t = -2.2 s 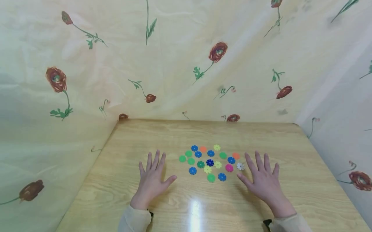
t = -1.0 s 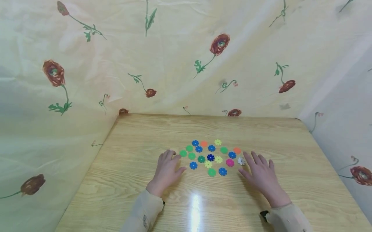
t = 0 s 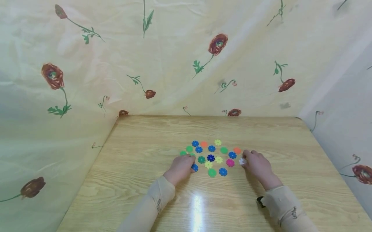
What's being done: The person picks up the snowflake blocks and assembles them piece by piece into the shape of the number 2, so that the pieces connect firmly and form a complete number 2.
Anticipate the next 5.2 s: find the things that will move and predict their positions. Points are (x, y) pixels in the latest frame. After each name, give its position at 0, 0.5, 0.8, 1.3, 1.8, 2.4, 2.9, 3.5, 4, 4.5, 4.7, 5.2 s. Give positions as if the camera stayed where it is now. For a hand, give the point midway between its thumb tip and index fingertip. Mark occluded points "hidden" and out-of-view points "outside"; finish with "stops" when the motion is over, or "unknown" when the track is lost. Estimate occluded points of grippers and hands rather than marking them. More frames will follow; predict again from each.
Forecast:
blue snowflake block: (195, 168) (197, 169) (196, 171) (195, 165) (203, 167) (205, 168) (206, 170) (205, 170) (202, 172) (192, 166) stops
white snowflake block: (242, 162) (246, 162) (247, 163) (237, 163) (223, 167) (215, 170) (213, 172) (212, 172) (208, 173) (200, 166) stops
left hand: (200, 170) (204, 171) (203, 172) (203, 168) (211, 172) (214, 171) (214, 171) (215, 172) (218, 173) (209, 166) stops
right hand: (250, 162) (251, 165) (251, 165) (241, 165) (227, 167) (221, 167) (218, 170) (218, 169) (216, 167) (219, 169) (218, 171) (219, 175)

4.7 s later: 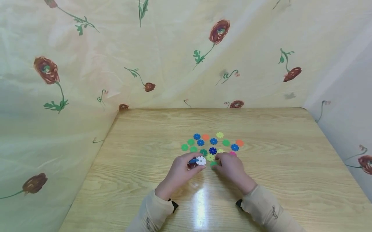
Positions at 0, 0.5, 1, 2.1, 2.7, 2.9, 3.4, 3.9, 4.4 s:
green snowflake block: (214, 164) (216, 166) (215, 161) (211, 165) (210, 164) (207, 163) (207, 162) (204, 159) (204, 158)
right hand: (220, 165) (221, 169) (221, 164) (218, 167) (218, 166) (224, 163) (230, 165) (232, 167) (228, 166)

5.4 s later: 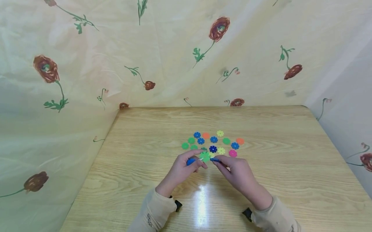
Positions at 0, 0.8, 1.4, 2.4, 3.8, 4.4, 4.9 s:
white snowflake block: hidden hidden (199, 164) (189, 163) (189, 163) (192, 164) hidden
green snowflake block: (205, 157) (207, 160) (205, 162) (195, 159) (195, 159) (197, 161) (198, 164)
blue snowflake block: (215, 160) (214, 162) (211, 164) (202, 160) (202, 159) (204, 161) (205, 165)
pink snowflake block: (233, 153) (233, 153) (233, 153) hidden (222, 157) (214, 164) (211, 168)
left hand: (210, 155) (214, 159) (214, 162) (209, 161) (209, 160) (212, 163) (213, 167)
right hand: (220, 162) (220, 164) (217, 166) (235, 155) (227, 160) (220, 166) (218, 168)

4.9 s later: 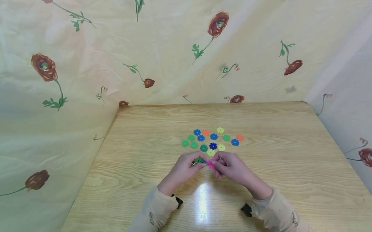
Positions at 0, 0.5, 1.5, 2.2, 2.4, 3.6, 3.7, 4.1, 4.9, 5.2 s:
green snowflake block: (198, 161) (197, 161) (190, 161) (189, 160) (188, 159) (188, 156) (188, 156) (189, 158) stops
blue snowflake block: (205, 162) (203, 163) (197, 159) (195, 158) (194, 158) (193, 154) stops
pink snowflake block: (211, 165) (209, 164) (204, 159) (202, 158) (201, 157) (199, 152) (200, 152) (201, 154) (199, 154) (198, 153)
yellow snowflake block: (221, 148) (221, 148) (221, 147) (224, 149) (224, 149) (213, 155) (212, 156) (209, 158) (205, 157) (204, 156)
left hand: (213, 163) (214, 160) (211, 160) (210, 159) (209, 158) (207, 153) (208, 153) (208, 154) (207, 154) (202, 147)
right hand: (218, 165) (215, 162) (226, 147) (229, 151) (228, 151) (217, 160) (216, 160) (215, 160) (212, 159) (211, 159)

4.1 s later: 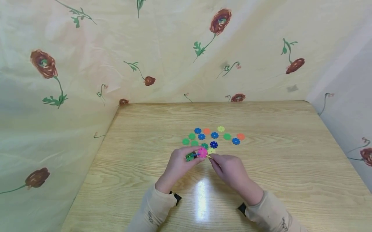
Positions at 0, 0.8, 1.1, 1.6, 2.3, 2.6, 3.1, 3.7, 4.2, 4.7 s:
blue snowflake block: hidden hidden (181, 171) (180, 177) stops
blue snowflake block: (195, 155) (194, 155) (192, 154) (190, 157) (188, 158) (188, 158) (190, 158) (188, 156) (190, 156) (191, 158)
pink snowflake block: (202, 153) (200, 153) (199, 152) (194, 153) (193, 154) (194, 154) (194, 154) (193, 152) (195, 152) (196, 154)
yellow snowflake block: (210, 157) (206, 156) (205, 155) (204, 155) (201, 156) (202, 156) (202, 156) (201, 153) (204, 154) (204, 155)
dark blue snowflake block: (214, 145) (214, 145) (214, 145) (214, 145) (214, 145) (215, 147) (219, 147) (217, 150) (215, 155) (212, 158)
left hand: (209, 153) (208, 153) (202, 146) (207, 153) (204, 155) (205, 155) (206, 155) (204, 153) (206, 153) (207, 154)
right hand: (216, 159) (213, 158) (212, 158) (213, 157) (220, 144) (221, 147) (223, 149) (223, 150) (220, 156) (218, 159)

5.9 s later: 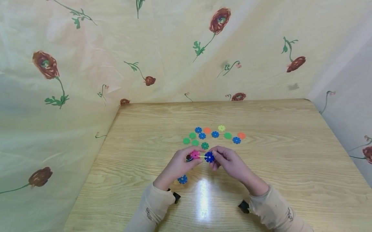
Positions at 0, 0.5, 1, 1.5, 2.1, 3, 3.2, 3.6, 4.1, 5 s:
pink snowflake block: (195, 155) (192, 154) (191, 154) (193, 154) (191, 154) (191, 154) (191, 156) (189, 154) (192, 156) (185, 150)
yellow snowflake block: (203, 157) (200, 155) (199, 154) (200, 155) (199, 154) (197, 152) (198, 153) (197, 153) (198, 154) (193, 150)
dark blue snowflake block: (209, 157) (207, 155) (206, 154) (207, 156) (206, 154) (204, 153) (204, 153) (205, 153) (205, 155) (200, 149)
left hand: (210, 156) (207, 154) (206, 154) (206, 155) (205, 155) (202, 150) (201, 148) (198, 146) (202, 150) (202, 147)

